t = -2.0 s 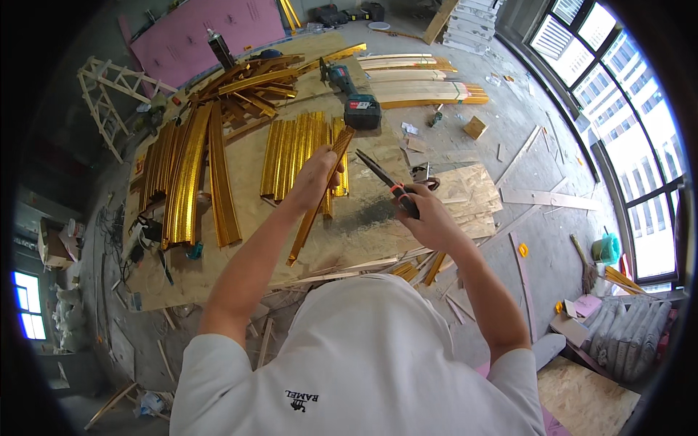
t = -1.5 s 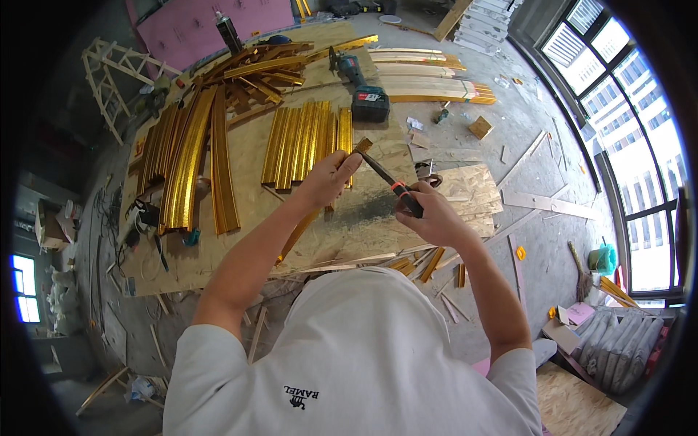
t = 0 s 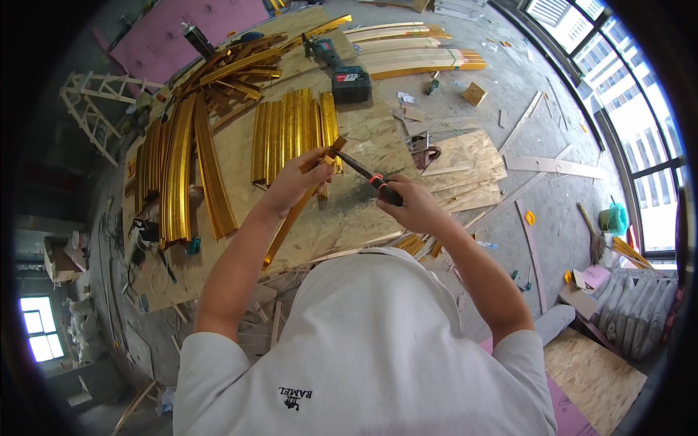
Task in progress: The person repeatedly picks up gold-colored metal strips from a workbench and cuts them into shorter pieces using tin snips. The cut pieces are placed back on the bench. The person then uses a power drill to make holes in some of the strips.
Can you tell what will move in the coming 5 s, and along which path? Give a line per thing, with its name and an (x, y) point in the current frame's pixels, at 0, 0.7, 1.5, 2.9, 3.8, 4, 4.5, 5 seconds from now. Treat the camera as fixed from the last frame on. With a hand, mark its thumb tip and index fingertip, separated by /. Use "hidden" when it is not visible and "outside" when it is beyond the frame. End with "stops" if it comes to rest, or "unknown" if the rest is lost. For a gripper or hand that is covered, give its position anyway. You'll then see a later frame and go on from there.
long-nose pliers with black and orange handles: (373, 178) (378, 181) (380, 180) (384, 132) (423, 220) (423, 222) (427, 215) (415, 212)
gold metal channel strip: (301, 202) (298, 203) (286, 167) (282, 177) hidden hidden hidden hidden
gold metal channel strip: hidden hidden hidden (304, 137) (304, 137) (306, 136) (280, 157) (224, 137)
left hand: (332, 167)/(336, 155) (334, 173)/(330, 156) (270, 152)/(301, 156) (264, 149)/(286, 158) (320, 144)/(301, 135) (326, 145)/(310, 139) (286, 154)/(284, 149) (251, 130)/(232, 122)
right hand: (380, 203)/(386, 197) (388, 218)/(400, 221) (384, 204)/(377, 210) (375, 167)/(381, 173) (412, 236)/(413, 239) (413, 239)/(414, 242) (419, 232)/(419, 235) (408, 230)/(409, 234)

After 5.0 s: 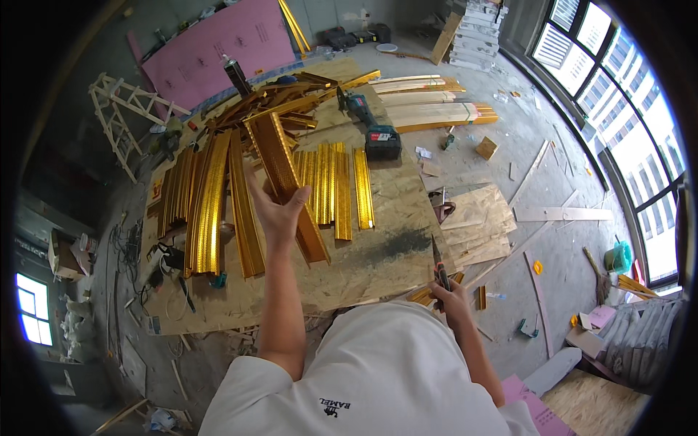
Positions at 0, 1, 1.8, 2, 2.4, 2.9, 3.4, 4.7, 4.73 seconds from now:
long-nose pliers with black and orange handles: (440, 267) (414, 250) (408, 254) (396, 246) (406, 241) (403, 246) (405, 250) (424, 232) (424, 229)
gold metal channel strip: (287, 187) (359, 245) (347, 262) (336, 272) (340, 251) (352, 257) (355, 248) (355, 226) (356, 231)
left hand: (305, 183)/(284, 171) (380, 218)/(381, 224) (381, 231)/(372, 244) (373, 229)/(361, 244) (360, 223)/(362, 224) (372, 230)/(375, 224) (374, 235)/(371, 202) (374, 181)/(372, 191) (379, 190)/(376, 200)
right hand: (433, 283)/(432, 287) (417, 279)/(417, 266) (415, 284)/(414, 278) (412, 266)/(408, 259) (410, 267)/(411, 254) (407, 271)/(411, 263) (411, 280)/(414, 285) (430, 261)/(429, 251) (430, 257)/(430, 248)

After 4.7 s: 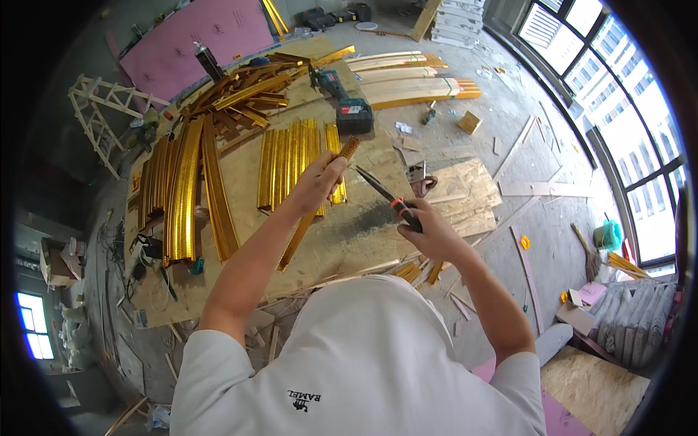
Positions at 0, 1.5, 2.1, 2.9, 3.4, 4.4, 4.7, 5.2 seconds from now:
long-nose pliers with black and orange handles: (394, 201) (385, 214) (381, 216) (398, 208) (399, 234) (419, 244) (403, 231) (381, 208)
gold metal channel strip: (316, 203) (316, 233) (311, 235) (333, 199) (286, 161) (282, 83) stops
gold metal channel strip: (318, 163) (318, 163) (318, 163) (318, 163) (318, 163) (301, 166) (281, 173) (314, 227)
left hand: (343, 161)/(342, 172) (343, 211)/(348, 191) (342, 211)/(347, 190) (334, 217)/(332, 204) (252, 141)/(273, 142) (307, 169)/(302, 166) (276, 149)/(294, 156) (324, 186)/(336, 195)
right hand: (401, 229)/(402, 220) (392, 240)/(394, 230) (388, 241)/(392, 233) (409, 227)/(405, 242) (402, 249)/(392, 253) (413, 256)/(404, 256) (398, 250)/(391, 251) (392, 238)/(388, 226)

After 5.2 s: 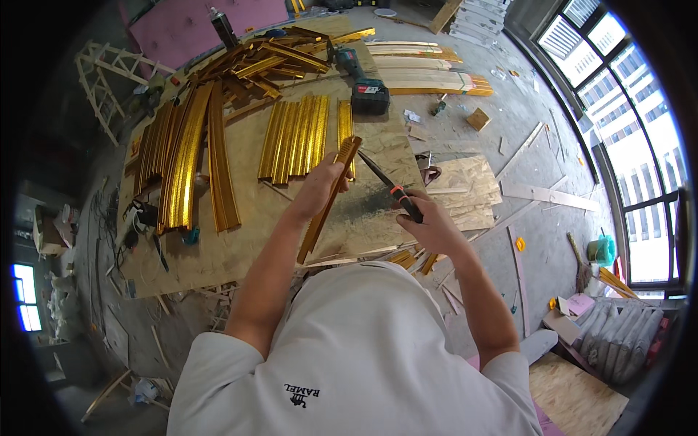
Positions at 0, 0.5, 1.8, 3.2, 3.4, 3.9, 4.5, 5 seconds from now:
long-nose pliers with black and orange handles: (394, 189) (395, 204) (382, 207) (352, 239) (391, 227) (404, 197) (387, 183) (396, 200)
gold metal channel strip: (328, 199) (333, 208) (324, 219) (319, 168) (311, 163) (337, 200) (320, 208) (331, 206)
left hand: (339, 159)/(349, 170) (355, 175)/(353, 191) (347, 192)/(351, 186) (326, 107)/(334, 133) (332, 111)/(332, 130) (369, 166)/(363, 180) (360, 162)/(346, 181) (361, 184)/(363, 175)
right hand: (401, 220)/(398, 207) (403, 236)/(401, 226) (387, 234)/(389, 225) (385, 246)/(380, 236) (398, 245)/(393, 232) (408, 225)/(409, 218) (401, 202)/(398, 197) (399, 229)/(397, 218)

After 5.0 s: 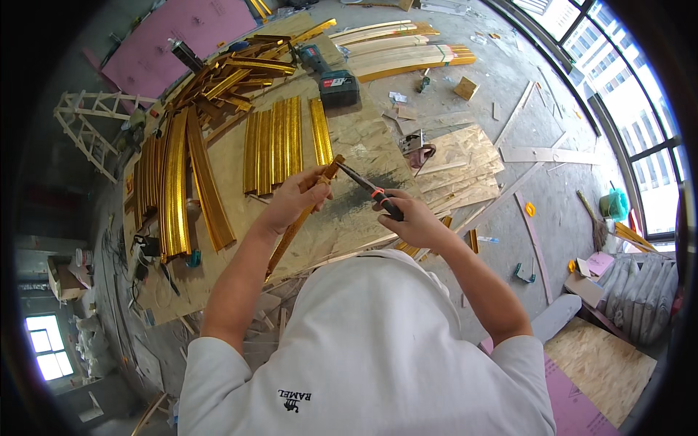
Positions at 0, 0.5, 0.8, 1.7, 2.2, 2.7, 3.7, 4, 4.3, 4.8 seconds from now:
long-nose pliers with black and orange handles: (374, 191) (373, 194) (374, 196) (376, 195) (406, 211) (421, 218) (370, 202) (367, 203) (368, 206) (372, 210)
gold metal channel strip: (302, 213) (304, 217) (303, 219) (300, 195) (281, 121) (268, 61) stops
gold metal channel strip: (321, 134) (321, 134) (321, 134) (321, 134) (321, 134) (316, 158) (275, 202) (299, 214) (301, 224) (302, 202)
left hand: (328, 184)/(334, 172) (331, 188)/(336, 172) (331, 192)/(334, 176) (269, 167)/(287, 172) (268, 100)/(267, 108) (330, 166)/(309, 155) (260, 173)/(281, 170) (298, 183)/(328, 186) (315, 194)/(331, 203) (331, 189)/(328, 193)
right hand: (382, 221)/(379, 209) (382, 222)/(385, 213) (383, 223)/(387, 216) (379, 212)/(370, 214) (406, 222)/(393, 224) (419, 226)/(407, 229) (374, 229)/(372, 223) (371, 232)/(367, 219) (375, 231)/(375, 222) (377, 239)/(376, 225)

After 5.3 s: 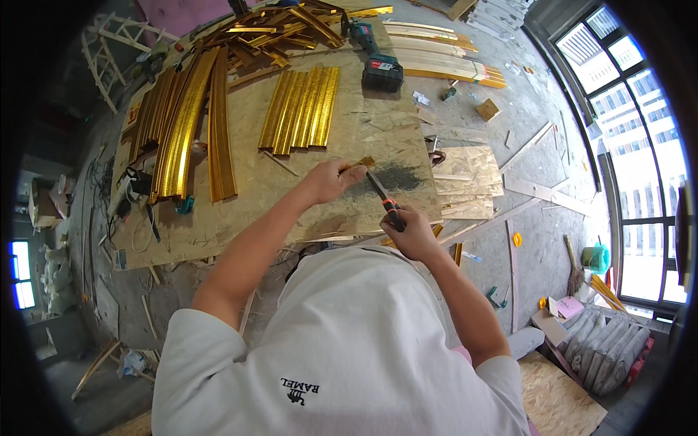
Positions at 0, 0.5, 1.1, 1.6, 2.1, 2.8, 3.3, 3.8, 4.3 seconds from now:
long-nose pliers with black and orange handles: (387, 202) (388, 186) (388, 199) (400, 211) (407, 198) (405, 190) (404, 193) (406, 195) (428, 172)
gold metal channel strip: (340, 178) (307, 195) (325, 203) (336, 177) (349, 161) (354, 156) (355, 159) (348, 157) (332, 77)
left hand: (365, 172)/(347, 179) (349, 158)/(342, 165) (359, 185)/(359, 171) (347, 184)/(355, 154) (280, 301)/(276, 296) (273, 344)/(268, 337) (282, 332)/(276, 321) (276, 339)/(269, 323) (282, 79)/(300, 37)
right hand: (385, 226)/(386, 222) (394, 210)/(396, 196) (391, 225)/(395, 215) (411, 247)/(408, 258) (410, 210)/(403, 220) (407, 204)/(399, 215) (405, 208)/(398, 217) (412, 208)/(407, 218) (452, 190)/(443, 203)

